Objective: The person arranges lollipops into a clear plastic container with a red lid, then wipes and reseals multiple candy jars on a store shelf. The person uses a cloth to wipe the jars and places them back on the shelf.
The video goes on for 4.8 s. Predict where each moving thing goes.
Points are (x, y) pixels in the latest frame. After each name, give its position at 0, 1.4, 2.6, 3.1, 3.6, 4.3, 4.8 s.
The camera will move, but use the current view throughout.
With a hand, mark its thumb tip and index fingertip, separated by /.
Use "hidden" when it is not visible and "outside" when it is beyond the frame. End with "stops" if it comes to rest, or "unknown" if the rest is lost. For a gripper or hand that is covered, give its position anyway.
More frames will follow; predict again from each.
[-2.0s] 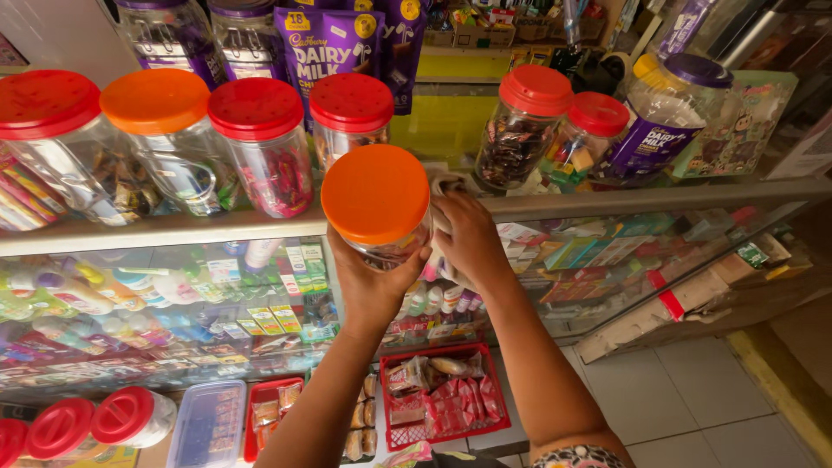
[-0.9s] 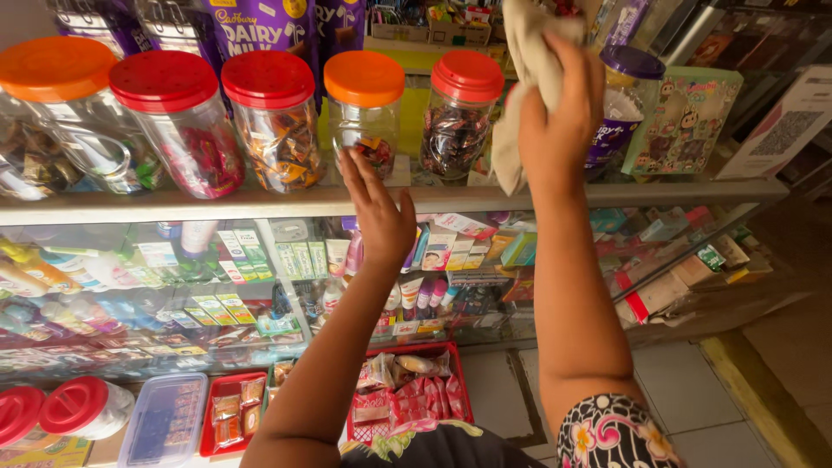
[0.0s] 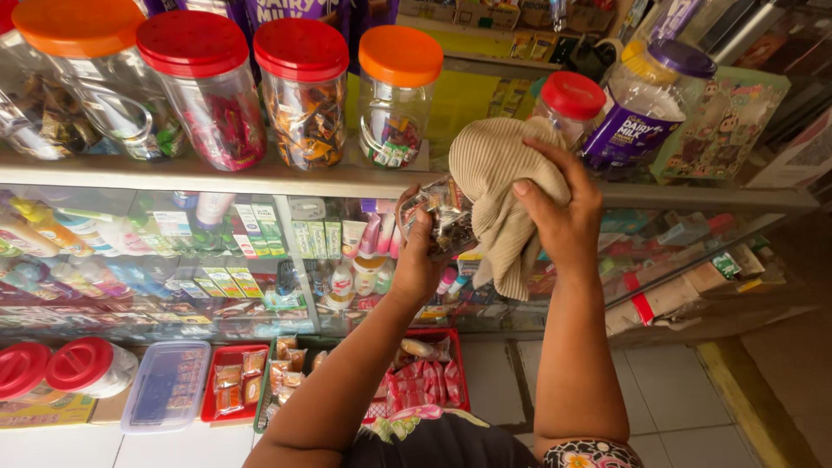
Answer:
clear jar of dark-wrapped candies: (445, 216) (424, 277) (414, 273) (412, 246) (478, 167) (466, 126) (457, 124)
large ridged red jar lid: hidden (500, 223) (447, 257) (456, 225) (501, 117) (484, 79) (471, 80)
beige ribbed cloth: (502, 189) (477, 217) (462, 223) (488, 227) (504, 212) (494, 187) (483, 230)
left hand: (417, 216)/(430, 194) (365, 245)/(419, 249) (377, 248)/(417, 260) (356, 246)/(376, 218) (429, 178)/(446, 190) (443, 183)/(434, 164) (470, 179)/(424, 132)
right hand: (526, 184)/(537, 151) (527, 261)/(512, 182) (460, 299)/(462, 216) (460, 259)/(483, 193) (471, 196)/(515, 157) (482, 180)/(509, 158) (480, 204)/(481, 180)

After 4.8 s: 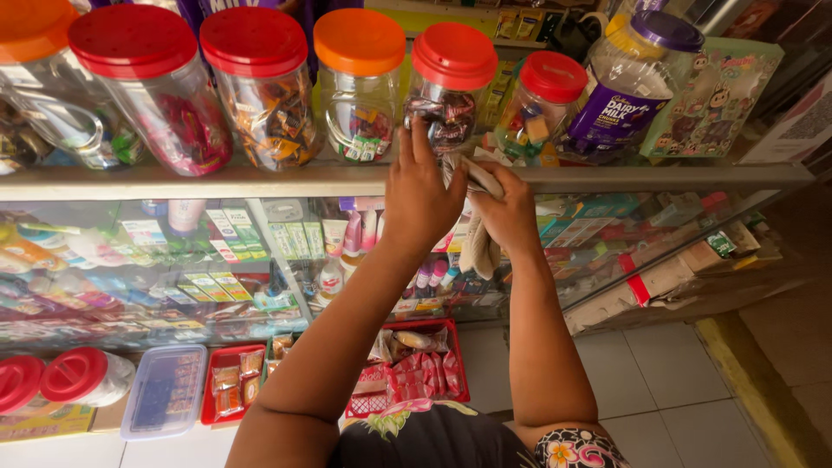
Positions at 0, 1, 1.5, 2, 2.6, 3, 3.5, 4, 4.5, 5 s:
clear jar of dark-wrapped candies: (445, 104) (468, 109) (455, 102) (455, 95) (453, 86) (450, 90) (453, 91) (481, 142) stops
large ridged red jar lid: (455, 56) (495, 42) (479, 36) (477, 33) (476, 32) (474, 35) (476, 31) (500, 92) stops
small clear jar with red label and colorful contents: (534, 121) (534, 121) (534, 121) (534, 121) (534, 121) (534, 121) (534, 121) (527, 135) (519, 150) (508, 258)
small red jar lid: (554, 75) (554, 75) (554, 75) (554, 75) (554, 75) (554, 75) (554, 75) (530, 74) hidden hidden
beige ribbed cloth: (480, 214) (475, 193) (490, 182) (474, 182) (434, 149) (427, 160) (460, 174) (551, 58) (577, 124) (571, 250)
left hand: (462, 162)/(412, 114) (496, 80)/(479, 11) (466, 75)/(472, 12) (460, 68)/(469, 10) (457, 68)/(464, 15) (454, 72)/(461, 20) (460, 71)/(464, 11) (513, 138)/(520, 102) (498, 187)/(472, 154) (474, 231)/(507, 244)
right hand: (476, 188)/(475, 162) (470, 187)/(484, 150) (493, 177)/(502, 146) (470, 182)/(486, 148) (421, 181)/(435, 116) (421, 184)/(457, 113) (457, 179)/(476, 129) (540, 52)/(566, 5) (558, 135)/(579, 80) (563, 281)/(564, 224)

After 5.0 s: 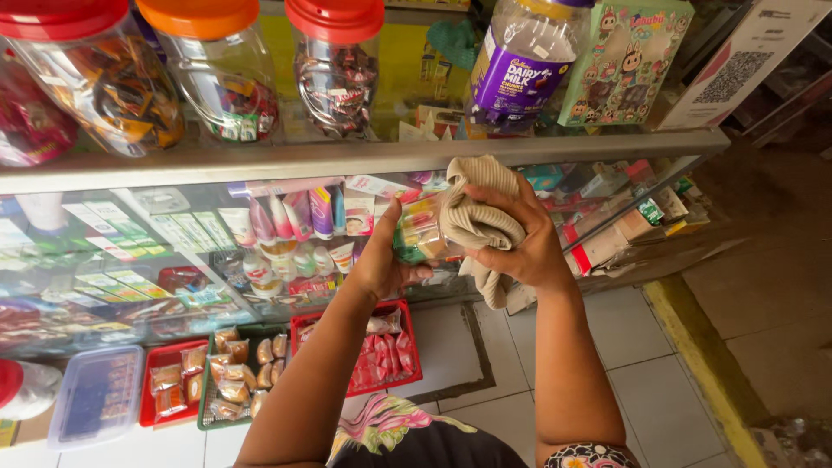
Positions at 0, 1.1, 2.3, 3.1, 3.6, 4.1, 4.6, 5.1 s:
small clear jar with red label and colorful contents: (426, 229) (379, 246) (400, 263) (400, 241) (420, 253) (429, 245) (454, 219) (448, 170)
small red jar lid: hidden (473, 223) (441, 251) (452, 218) (455, 232) (476, 207) (486, 168) (448, 122)
beige ribbed cloth: (480, 218) (486, 265) (439, 257) (457, 250) (487, 256) (476, 280) (486, 271) (473, 225)
left hand: (392, 201)/(431, 214) (352, 244)/(406, 252) (363, 244)/(396, 254) (367, 246)/(365, 221) (386, 231)/(434, 246) (448, 277)/(390, 235) (426, 239)/(424, 206) (453, 201)/(425, 159)
right hand: (473, 251)/(472, 192) (503, 227)/(474, 190) (440, 248)/(431, 210) (466, 208)/(455, 187) (473, 276)/(466, 188) (482, 223)/(485, 188) (530, 212)/(505, 168) (467, 178)/(492, 131)

